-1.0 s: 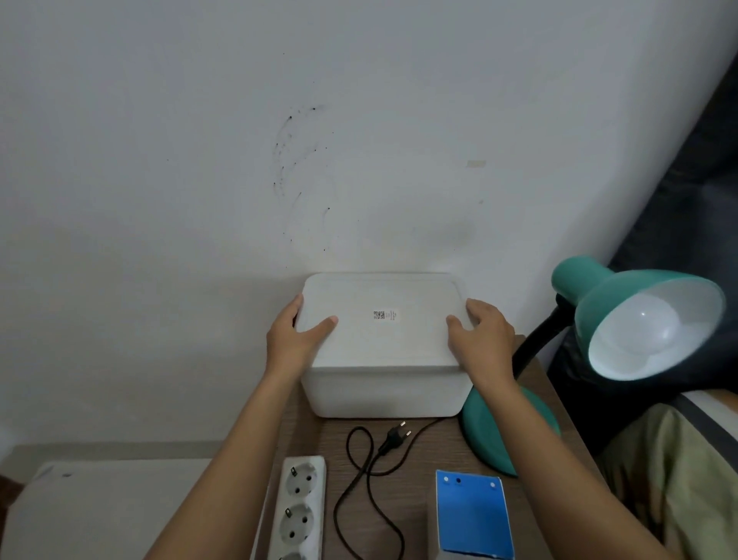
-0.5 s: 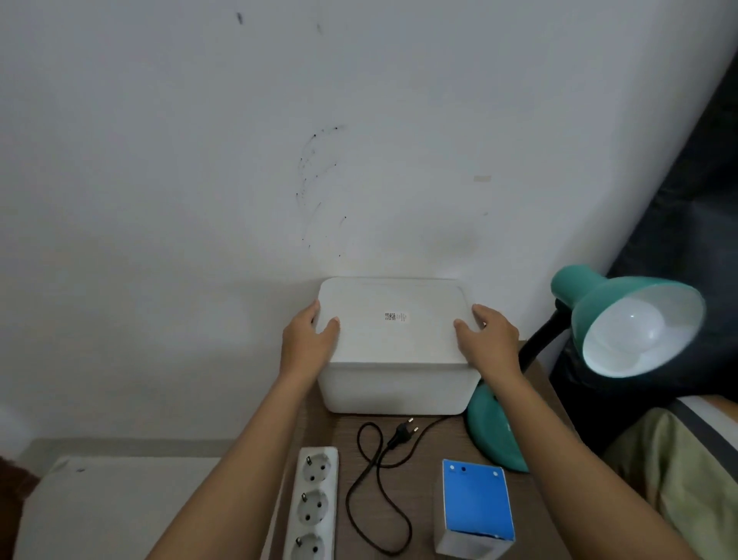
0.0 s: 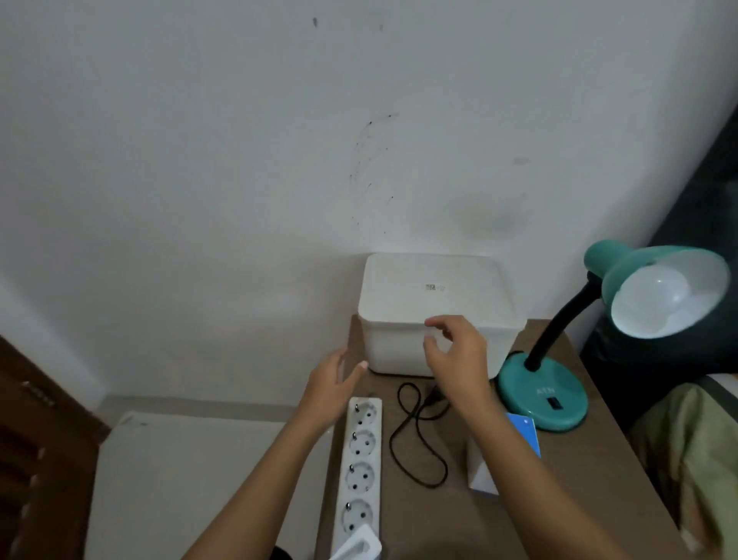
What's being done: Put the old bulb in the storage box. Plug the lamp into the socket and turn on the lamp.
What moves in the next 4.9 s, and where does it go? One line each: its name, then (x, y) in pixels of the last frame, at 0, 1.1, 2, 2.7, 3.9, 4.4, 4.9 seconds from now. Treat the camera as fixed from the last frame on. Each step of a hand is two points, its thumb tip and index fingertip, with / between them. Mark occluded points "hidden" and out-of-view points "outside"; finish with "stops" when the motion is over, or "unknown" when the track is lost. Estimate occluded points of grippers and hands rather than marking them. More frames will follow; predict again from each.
black lamp plug with cord: (435, 396) (408, 395) (406, 381) (372, 407) (369, 409) (365, 412) (362, 411)
left hand: (367, 361)/(348, 346) (388, 444)/(351, 390) (387, 445)/(349, 391) (385, 447)/(367, 401) (385, 445)/(362, 413) (383, 446)/(368, 407) (384, 448)/(372, 411)
right hand: (433, 334)/(429, 319) (409, 398)/(411, 399) (411, 385)/(410, 381) (376, 397)/(376, 403) (376, 401)/(380, 405) (367, 407)/(376, 413) (363, 410)/(369, 415)

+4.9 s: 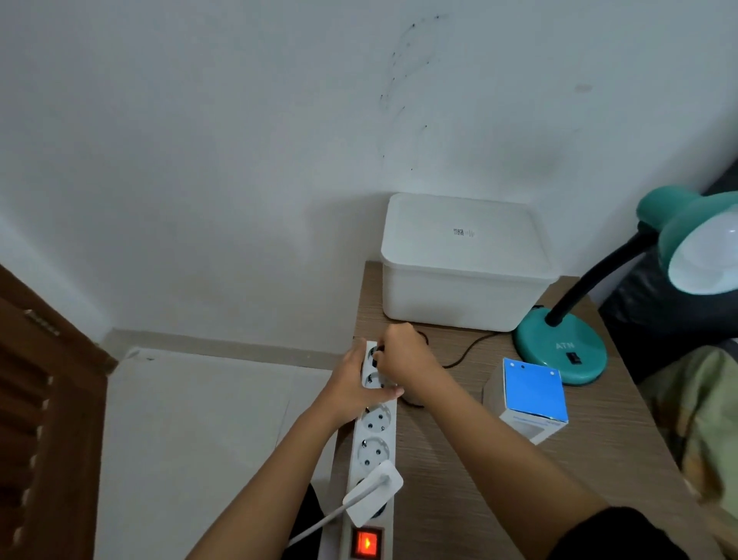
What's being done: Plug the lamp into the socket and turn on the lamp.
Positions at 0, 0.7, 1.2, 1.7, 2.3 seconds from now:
left hand: (402, 390)/(390, 355) (541, 327)/(526, 305) (579, 361)/(571, 322) (574, 359)/(576, 325) (573, 364)/(569, 323)
right hand: (379, 353)/(386, 359) (594, 327)/(584, 324) (583, 353)/(598, 338) (578, 359)/(591, 334) (574, 352)/(591, 333)

